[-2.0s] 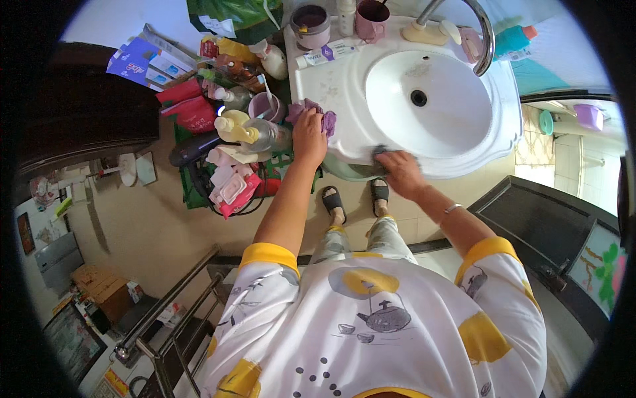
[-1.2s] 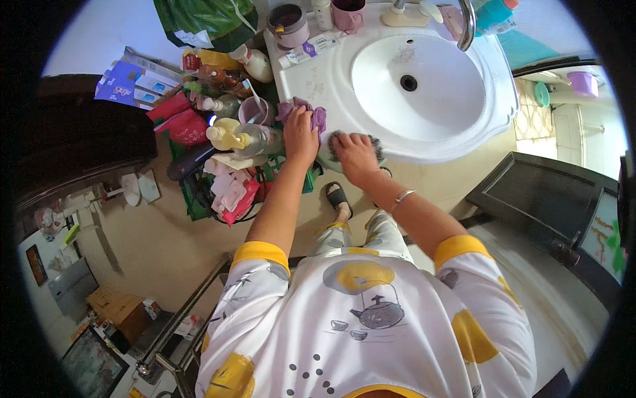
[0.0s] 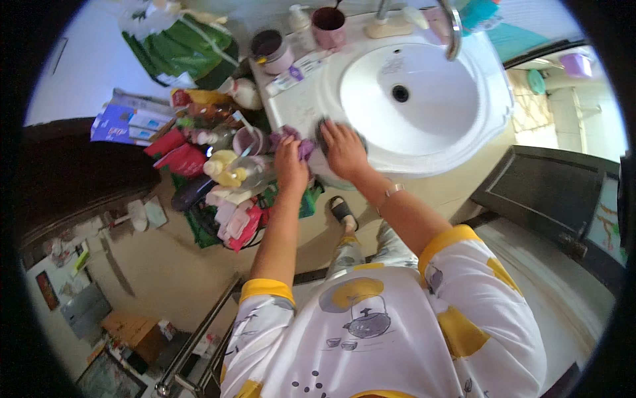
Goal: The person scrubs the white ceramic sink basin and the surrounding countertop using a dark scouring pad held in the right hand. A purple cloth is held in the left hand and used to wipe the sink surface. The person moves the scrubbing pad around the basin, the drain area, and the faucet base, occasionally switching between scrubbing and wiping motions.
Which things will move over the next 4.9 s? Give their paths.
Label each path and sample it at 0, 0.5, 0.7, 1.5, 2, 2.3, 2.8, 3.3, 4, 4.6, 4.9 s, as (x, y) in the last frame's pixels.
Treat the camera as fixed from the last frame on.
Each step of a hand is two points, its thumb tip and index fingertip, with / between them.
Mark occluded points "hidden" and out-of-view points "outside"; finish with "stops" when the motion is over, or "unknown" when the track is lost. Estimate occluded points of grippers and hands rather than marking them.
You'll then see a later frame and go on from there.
dark steel scouring pad: (338, 136) (340, 135) (404, 161) (449, 164) (465, 147) (370, 170) (386, 168) (389, 166) (475, 132) (438, 149) (448, 146)
right hand: (337, 146)/(329, 125) (333, 148)/(329, 128) (401, 171)/(396, 150) (439, 174)/(436, 160) (464, 160)/(459, 145) (368, 183)/(358, 167) (375, 182)/(367, 169) (378, 180)/(368, 168) (466, 145)/(464, 130) (432, 153)/(427, 142) (446, 153)/(440, 137)

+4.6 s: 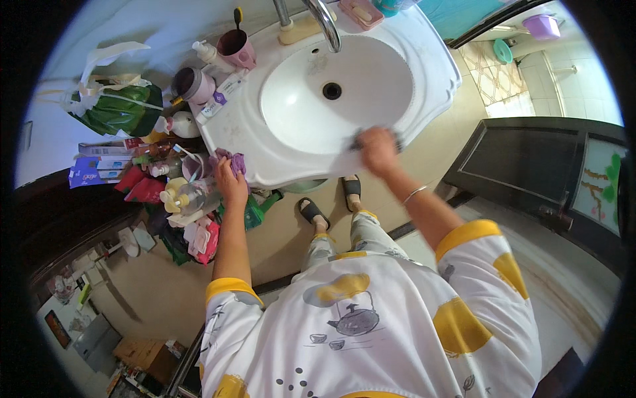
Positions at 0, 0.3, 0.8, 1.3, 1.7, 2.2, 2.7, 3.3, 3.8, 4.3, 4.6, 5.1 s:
dark steel scouring pad: (376, 140) (387, 136) (378, 159) (355, 168) (392, 152) (293, 173) (301, 166) (396, 137) (418, 128) (398, 150) (436, 90) (414, 121)
purple cloth: (230, 162) (229, 163) (230, 161) (232, 159) (232, 159) (232, 158) (232, 158) (298, 152) (298, 150) stops
left hand: (239, 171)/(231, 158) (237, 173)/(229, 160) (237, 172)/(229, 159) (240, 170)/(231, 157) (243, 169)/(233, 157) (244, 168)/(235, 156) (244, 169)/(235, 157) (316, 163)/(308, 148) (316, 160)/(306, 146) stops
right hand: (369, 146)/(364, 136) (386, 143)/(376, 128) (379, 169)/(369, 157) (360, 176)/(350, 162) (388, 165)/(381, 148) (287, 192)/(275, 176) (301, 181)/(287, 168) (402, 141)/(392, 126) (417, 136)/(407, 120) (404, 159)/(391, 148) (439, 98)/(432, 86) (420, 128)/(411, 116)

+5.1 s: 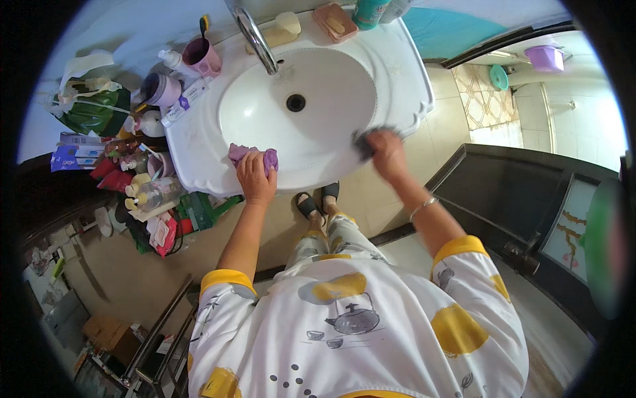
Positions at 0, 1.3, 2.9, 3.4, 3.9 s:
dark steel scouring pad: (374, 142) (387, 128) (363, 65) (375, 88) (379, 96)
right hand: (379, 150)/(371, 137) (385, 136)/(379, 122) (366, 76)/(356, 57) (377, 96)/(368, 72) (380, 101)/(370, 80)

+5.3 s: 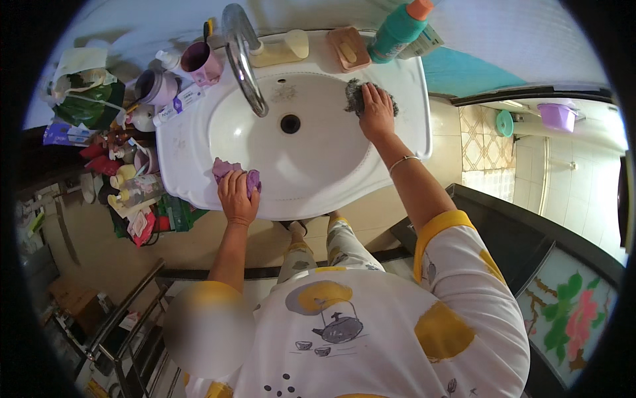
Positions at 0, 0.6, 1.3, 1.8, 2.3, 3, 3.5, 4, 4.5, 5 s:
dark steel scouring pad: (370, 99) (413, 125) (417, 124) (380, 164) (403, 126) (358, 100) (354, 93) (320, 88) (359, 98) (377, 108)
right hand: (367, 113)/(365, 91) (414, 138)/(417, 116) (415, 139)/(422, 120) (381, 177)/(379, 156) (401, 138)/(408, 118) (362, 111)/(354, 88) (353, 104)/(348, 79) (317, 100)/(314, 75) (358, 106)/(360, 82) (374, 119)/(373, 95)

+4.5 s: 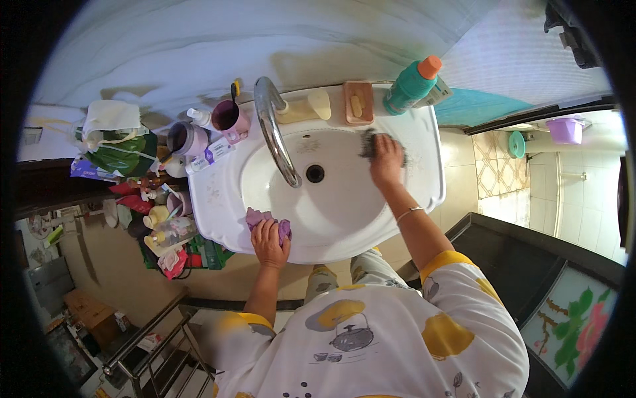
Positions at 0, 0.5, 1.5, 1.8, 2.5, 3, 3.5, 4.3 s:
dark steel scouring pad: (380, 147) (396, 157) (386, 127) (389, 141) (438, 171) (377, 154) (379, 146) (349, 112)
purple cloth: (268, 223) (268, 223) (342, 151) (349, 160) (384, 194) (292, 213) (276, 221) (276, 220)
pink soap dish with soap: (358, 103) (358, 103) (358, 103) (362, 114) (419, 145) stops
left hand: (286, 238)/(277, 224) (286, 236)/(278, 224) (340, 143)/(330, 114) (349, 151)/(337, 122) (391, 184)/(393, 154) (293, 211)/(284, 198) (280, 230)/(274, 215) (281, 230)/(274, 215)
right hand: (379, 155)/(380, 133) (394, 167)/(393, 144) (391, 135)/(380, 115) (388, 146)/(375, 127) (439, 185)/(441, 162) (374, 164)/(375, 145) (372, 154)/(378, 134) (341, 126)/(343, 106)

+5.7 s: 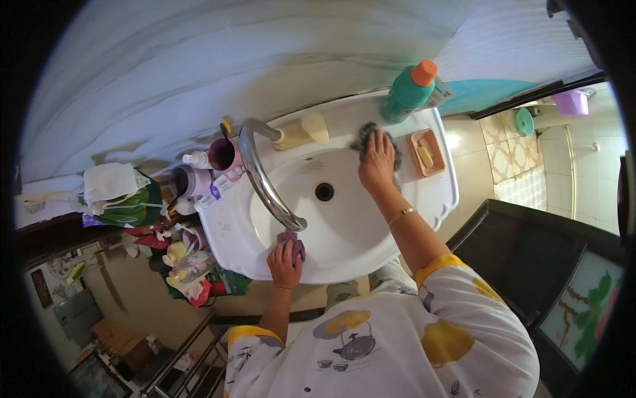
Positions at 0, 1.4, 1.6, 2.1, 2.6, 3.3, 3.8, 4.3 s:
dark steel scouring pad: (376, 145) (350, 124) (363, 146) (362, 128) (351, 140) (349, 129) (348, 121) (347, 121)
right hand: (368, 154)/(373, 133) (340, 136)/(331, 119) (354, 153)/(345, 136) (354, 137)/(354, 116) (345, 149)/(336, 133) (338, 138)/(331, 123) (336, 132)/(327, 118) (333, 131)/(331, 119)

